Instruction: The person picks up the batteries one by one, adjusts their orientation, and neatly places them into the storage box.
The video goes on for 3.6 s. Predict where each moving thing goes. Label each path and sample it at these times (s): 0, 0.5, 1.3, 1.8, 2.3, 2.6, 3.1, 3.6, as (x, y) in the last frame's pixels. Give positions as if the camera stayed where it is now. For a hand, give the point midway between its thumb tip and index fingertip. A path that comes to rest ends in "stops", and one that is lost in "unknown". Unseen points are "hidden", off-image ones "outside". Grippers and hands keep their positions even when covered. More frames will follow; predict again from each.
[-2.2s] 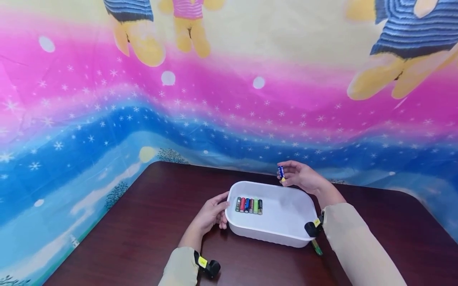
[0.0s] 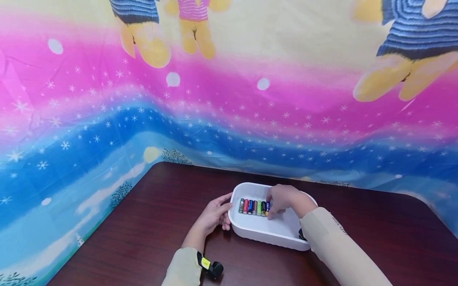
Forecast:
green and gold battery: (321, 250) (321, 250) (321, 250) (326, 242) (329, 230) (335, 226) (332, 204) (309, 186)
right hand: (270, 211) (281, 190) (325, 247) (326, 245) (324, 238) (334, 233) (332, 206) (309, 186)

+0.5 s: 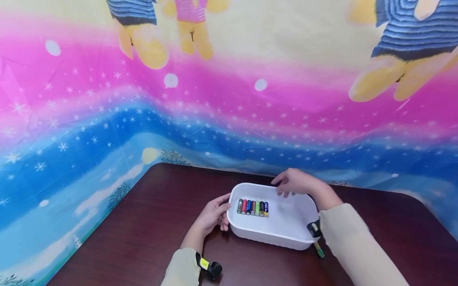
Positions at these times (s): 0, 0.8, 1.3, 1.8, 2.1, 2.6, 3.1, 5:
green and gold battery: (318, 249) (318, 249) (324, 241) (327, 229) (332, 224) (329, 203) (306, 186) hidden
right hand: (278, 190) (323, 246) (324, 243) (322, 237) (331, 232) (330, 205) (307, 185) unknown

